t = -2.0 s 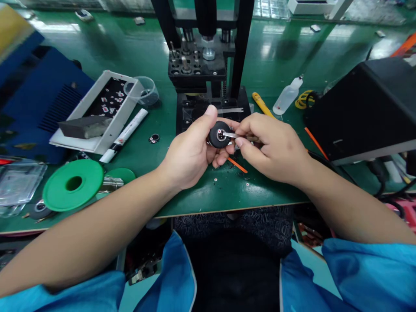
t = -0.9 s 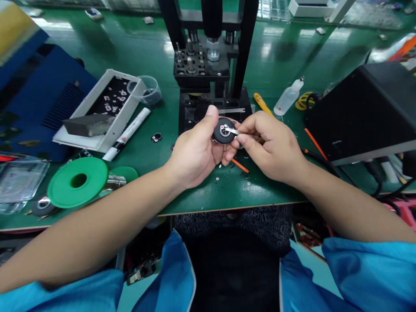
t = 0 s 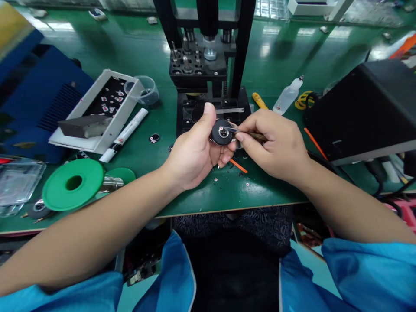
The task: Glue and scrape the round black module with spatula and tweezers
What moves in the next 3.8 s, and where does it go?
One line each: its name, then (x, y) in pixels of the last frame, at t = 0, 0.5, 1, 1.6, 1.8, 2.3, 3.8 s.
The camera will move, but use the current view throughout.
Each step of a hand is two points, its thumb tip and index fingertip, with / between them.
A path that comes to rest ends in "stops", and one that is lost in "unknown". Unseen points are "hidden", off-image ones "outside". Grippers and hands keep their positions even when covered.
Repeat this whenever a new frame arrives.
metal tweezers: (239, 131) (238, 131) (237, 134) (235, 136) stops

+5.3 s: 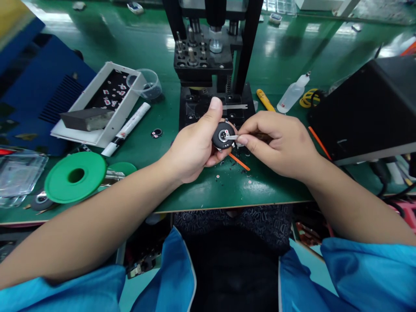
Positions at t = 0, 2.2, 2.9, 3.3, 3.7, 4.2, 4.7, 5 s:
round black module: (224, 135) (225, 143) (224, 141) (225, 141) (225, 146) (227, 148) (224, 142) (226, 144)
left hand: (226, 78)/(238, 139) (245, 98)/(229, 152) (240, 85)/(231, 149) (243, 96)/(229, 150) (249, 99)/(227, 157) (254, 103)/(230, 157) (243, 89)/(227, 149) (250, 99)/(229, 153)
right hand: (239, 138)/(238, 145) (238, 141)/(241, 149) (238, 140)/(244, 144) (237, 141)/(242, 146) (236, 146)/(244, 152) (235, 146)/(246, 153) (236, 141)/(244, 148) (237, 142)/(244, 149)

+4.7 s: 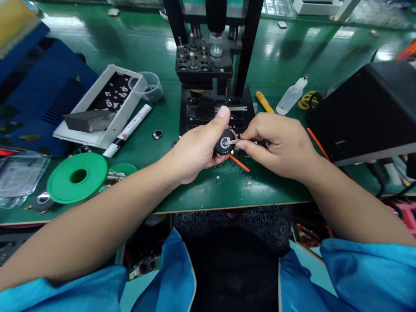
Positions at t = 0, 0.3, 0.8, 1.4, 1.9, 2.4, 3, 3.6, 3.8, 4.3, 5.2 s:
round black module: (224, 143) (226, 145) (227, 150) (226, 153) (227, 156) (227, 157) (226, 148) (224, 143) (224, 142) (227, 140) (234, 135)
metal tweezers: (235, 141) (236, 143) (237, 147) (236, 149) (237, 150) (238, 151) (235, 145) (235, 142) (235, 141) (236, 133) (248, 128)
left hand: (243, 91)/(227, 150) (249, 101)/(229, 153) (252, 110)/(226, 160) (260, 116)/(228, 161) (260, 118)/(226, 161) (261, 119)/(225, 167) (253, 96)/(230, 156) (245, 84)/(232, 150) (243, 84)/(233, 149) (237, 80)/(236, 146) (242, 111)/(248, 126)
right hand: (236, 142)/(244, 149) (237, 143)/(244, 150) (235, 148)/(243, 153) (233, 150)/(242, 157) (234, 152)/(245, 159) (235, 154)/(247, 159) (233, 147)/(244, 154) (231, 144)/(243, 150) (230, 142)/(243, 148) (230, 136)/(245, 142) (239, 137)/(244, 144)

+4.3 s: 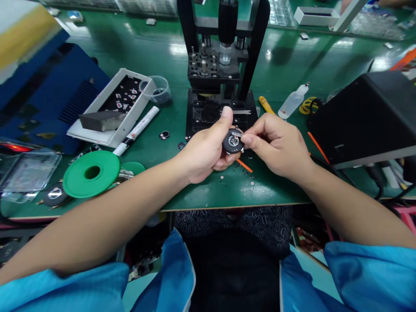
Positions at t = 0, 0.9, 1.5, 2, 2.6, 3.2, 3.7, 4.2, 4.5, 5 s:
round black module: (233, 141) (239, 137) (242, 132) (243, 134) (239, 133) (236, 132) (237, 134) stops
metal tweezers: (241, 135) (253, 131) (255, 131) (257, 133) (256, 128) (258, 127) (257, 129) stops
left hand: (245, 88)/(240, 148) (248, 114)/(251, 129) (262, 138)/(251, 128) (267, 147)/(248, 131) (266, 145)/(244, 125) (263, 152)/(244, 121) (261, 155)/(245, 122) stops
right hand: (236, 137)/(249, 144) (243, 139)/(248, 145) (240, 142)/(251, 143) (234, 148)/(252, 145) (241, 145)/(255, 145) (248, 136)/(244, 134) (249, 138)/(251, 140) (249, 140)/(254, 145) (249, 141)/(256, 146) (249, 138)/(252, 141)

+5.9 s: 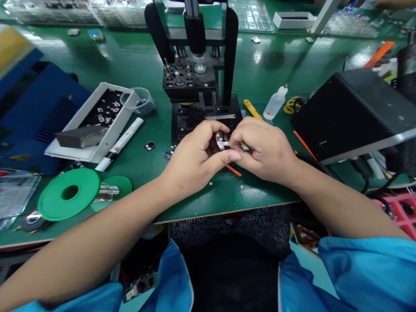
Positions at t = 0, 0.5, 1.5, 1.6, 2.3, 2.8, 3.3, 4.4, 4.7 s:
round black module: (221, 140) (225, 141) (221, 140) (221, 140) (223, 144) (223, 143) (224, 142) (218, 136) (217, 133)
metal tweezers: (229, 144) (245, 125) (237, 135) (237, 134) (235, 141) (234, 139) (237, 137) (247, 125) (245, 124)
left hand: (252, 154)/(228, 136) (251, 159)/(232, 132) (240, 159)/(231, 126) (240, 159)/(232, 126) (247, 164)/(235, 134) (246, 163)/(235, 132) (247, 166)/(234, 130) (237, 156)/(227, 119) (233, 153)/(224, 113)
right hand: (222, 152)/(236, 153) (244, 133)/(248, 138) (234, 145)/(236, 148) (233, 145)/(237, 148) (234, 151)/(238, 154) (235, 147)/(239, 151) (236, 146)/(239, 151) (240, 143)/(242, 136) (235, 139)/(240, 135)

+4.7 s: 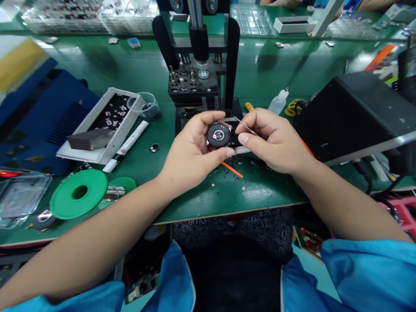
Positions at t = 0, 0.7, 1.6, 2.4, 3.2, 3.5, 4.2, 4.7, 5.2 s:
round black module: (219, 135) (216, 130) (219, 134) (216, 138) (218, 141) (217, 139) (218, 142) stops
metal tweezers: (246, 127) (237, 129) (235, 130) (231, 138) (230, 139) (230, 140) (230, 143) stops
left hand: (235, 155)/(226, 116) (229, 147)/(216, 113) (234, 151)/(223, 118) (227, 151)/(224, 120) (221, 149)/(222, 130) (221, 149)/(221, 130) (222, 151)/(226, 130) (222, 153)/(228, 135) (224, 151)/(227, 138)
right hand: (237, 141)/(242, 137) (238, 137)/(238, 141) (239, 138)/(235, 139) (236, 144)/(233, 147) (232, 143)/(230, 148) (233, 139)/(237, 149) (230, 142)/(237, 153) stops

